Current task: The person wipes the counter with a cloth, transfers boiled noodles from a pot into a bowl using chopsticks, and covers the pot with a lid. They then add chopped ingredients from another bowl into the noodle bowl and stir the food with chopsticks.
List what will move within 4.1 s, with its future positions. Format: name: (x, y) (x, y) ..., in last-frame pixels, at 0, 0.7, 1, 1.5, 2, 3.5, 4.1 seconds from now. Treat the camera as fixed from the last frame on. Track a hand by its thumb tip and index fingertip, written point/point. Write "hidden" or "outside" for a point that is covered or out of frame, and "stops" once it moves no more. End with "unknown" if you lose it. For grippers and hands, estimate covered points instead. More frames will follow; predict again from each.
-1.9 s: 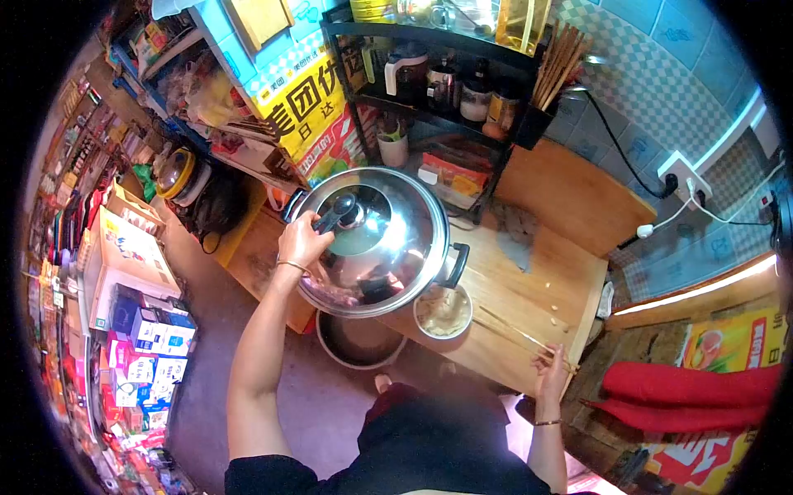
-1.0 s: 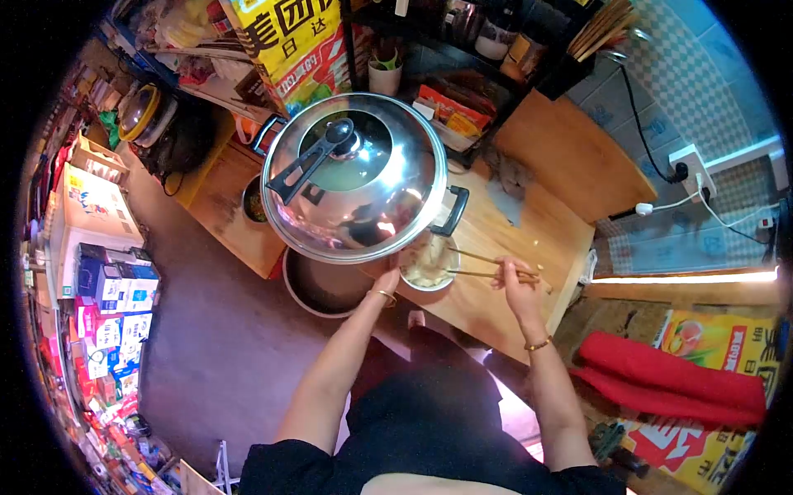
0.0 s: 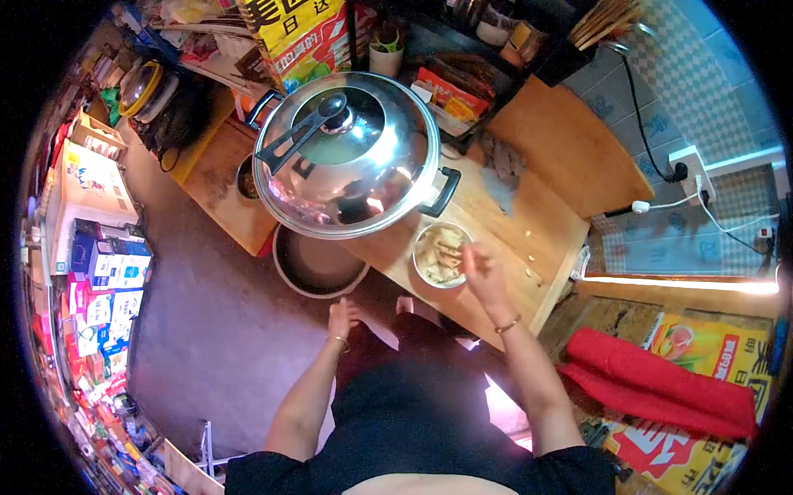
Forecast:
pair of wooden chopsticks: (461, 255) (488, 279) (467, 254) (497, 265) (496, 278) (498, 262) (497, 268)
left hand: (341, 299)/(351, 303) (315, 333)/(328, 337) (320, 330)/(333, 337) (313, 330)/(324, 336) (317, 337)/(328, 342) (319, 341)/(327, 343) (321, 343)/(329, 343)
right hand: (465, 253)/(462, 254) (515, 276)/(501, 278) (464, 248)/(462, 252) (514, 255)/(504, 259) (523, 276)/(508, 276) (516, 252)/(506, 256) (507, 260)/(495, 261)

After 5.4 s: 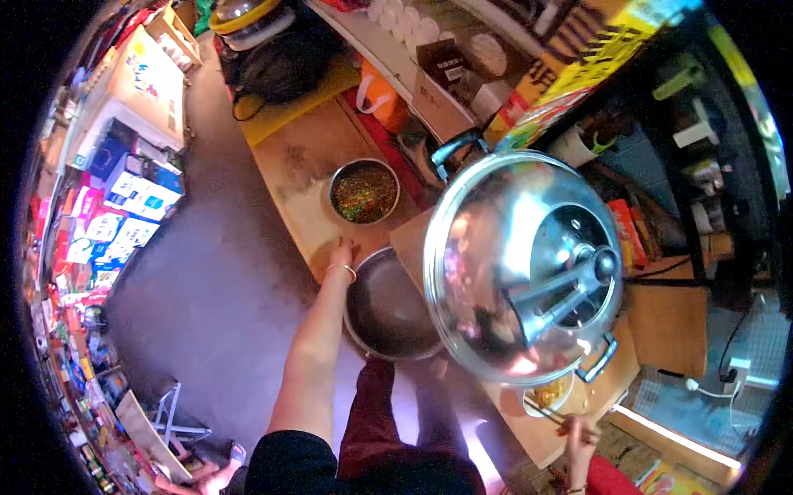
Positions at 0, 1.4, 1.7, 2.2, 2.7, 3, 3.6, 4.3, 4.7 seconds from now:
pair of wooden chopsticks: (554, 417) (571, 404) (571, 409) (548, 456) (560, 449) (562, 450) (565, 442) (559, 445) (559, 455)
metal bowl of chopped peppers: (364, 192) (481, 448) (522, 460) (544, 463) (559, 465) (564, 463) (565, 456) (561, 459) (559, 462)
left hand: (350, 234)/(353, 236) (425, 455)/(421, 451) (462, 461)/(461, 459) (492, 460)/(491, 459) (509, 462)/(510, 461) (515, 460)/(511, 468) (521, 456)/(518, 456) (517, 462)/(513, 470) (517, 466)/(511, 474)
right hand: (577, 416)/(568, 421) (595, 412)/(585, 409) (584, 422)/(580, 419) (565, 478)/(567, 474) (575, 472)/(578, 468) (579, 467)/(579, 463) (581, 468)/(583, 463) (575, 469)/(577, 464) (581, 472)/(583, 469)

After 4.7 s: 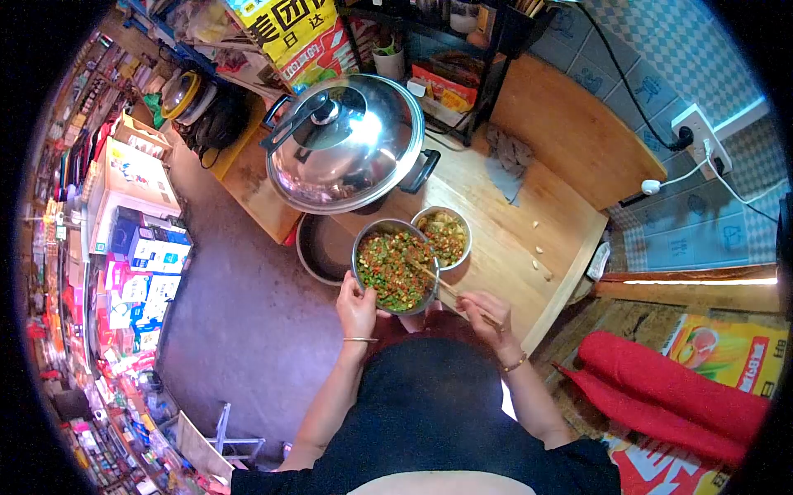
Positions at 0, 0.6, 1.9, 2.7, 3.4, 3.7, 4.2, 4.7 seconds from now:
pair of wooden chopsticks: (456, 295) (452, 280) (470, 263) (477, 259) (483, 255) stops
metal bowl of chopped peppers: (395, 267) (394, 270) (384, 271) (510, 202) (545, 187) stops
grey wiping cloth: (507, 161) (507, 161) (507, 161) (507, 161) (507, 161) (503, 147) (492, 136) (490, 143)
left hand: (371, 289)/(364, 296) (371, 291)/(364, 298) (350, 289)/(345, 289) (468, 210)/(467, 204) (518, 176)/(519, 178) (501, 183)/(505, 161) (477, 141)/(474, 138) (425, 222)/(430, 223)
right hand: (471, 299)/(469, 293) (465, 291)/(463, 285) (505, 262)/(492, 264) (472, 293)/(473, 284) unknown

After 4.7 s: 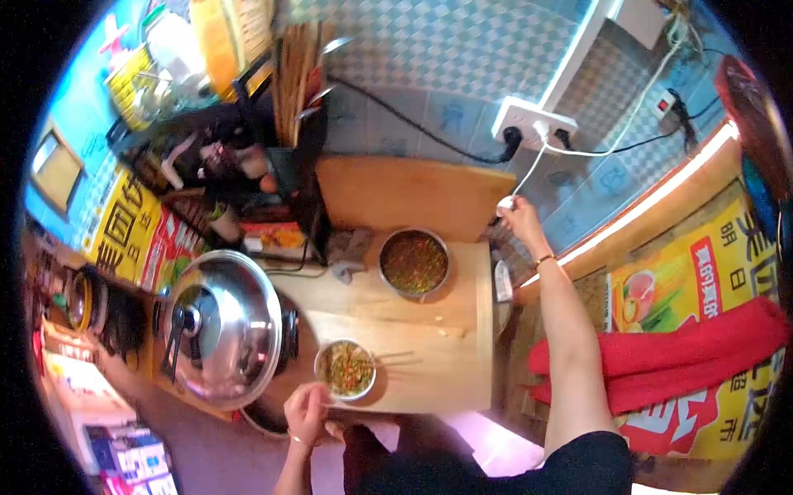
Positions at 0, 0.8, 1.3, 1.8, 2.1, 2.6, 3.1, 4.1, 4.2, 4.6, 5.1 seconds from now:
pair of wooden chopsticks: (389, 359) (387, 350) (348, 369) (352, 354) (354, 358) (380, 343) (396, 345) (343, 367) (343, 370) (347, 367) (350, 374)
left hand: (316, 390)/(321, 387) (325, 489)/(334, 487) stops
right hand: (500, 209)/(502, 206) (391, 360)/(390, 358) (335, 376)/(338, 375) (337, 360)/(341, 359) (344, 364)/(349, 362) (366, 342)/(368, 348) (400, 334)/(392, 347) (329, 380)/(331, 381) (334, 383)/(333, 379) (334, 386)/(333, 380) (335, 392)/(329, 386)

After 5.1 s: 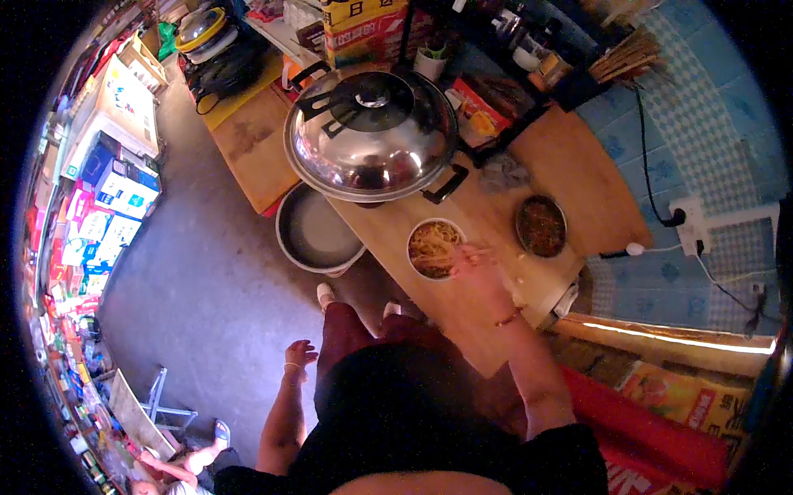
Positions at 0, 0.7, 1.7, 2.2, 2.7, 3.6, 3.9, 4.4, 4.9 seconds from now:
pair of wooden chopsticks: (461, 257) (497, 255) (486, 276) (457, 246) (496, 237) (483, 252) (481, 228) (492, 254) (483, 265)
right hand: (451, 259)/(448, 250) (497, 248)/(491, 253) (499, 270)/(492, 273) (455, 249)/(455, 243) (496, 228)/(493, 234) (498, 241)/(488, 250) (472, 224)/(465, 237) (496, 238)/(486, 245) (498, 257)/(485, 261)

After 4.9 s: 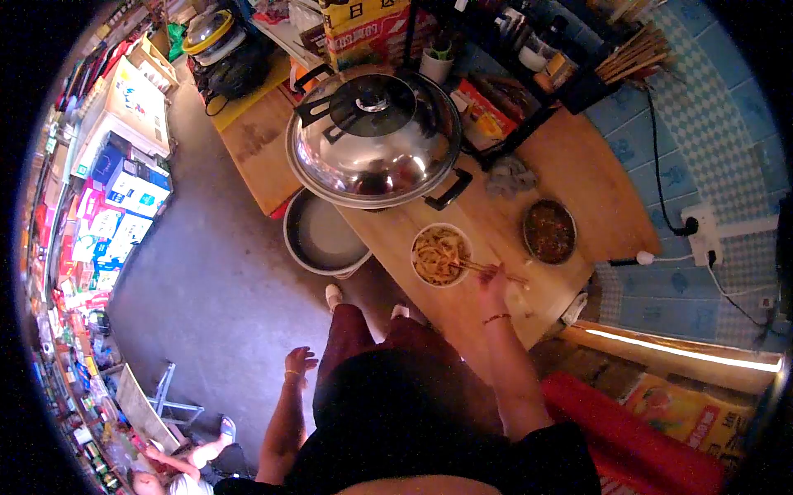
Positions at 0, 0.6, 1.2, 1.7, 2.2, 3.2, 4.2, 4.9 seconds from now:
pair of wooden chopsticks: (489, 271) (491, 267) (450, 265) (487, 264) (488, 278) (491, 266) (489, 280) (462, 257)
right hand: (504, 264)/(491, 267) (509, 259)/(498, 268) (452, 267)/(448, 261) (493, 254)/(485, 258) (499, 269)/(490, 273) (484, 256)/(478, 257) (500, 274)/(492, 277) (455, 248)/(455, 251)

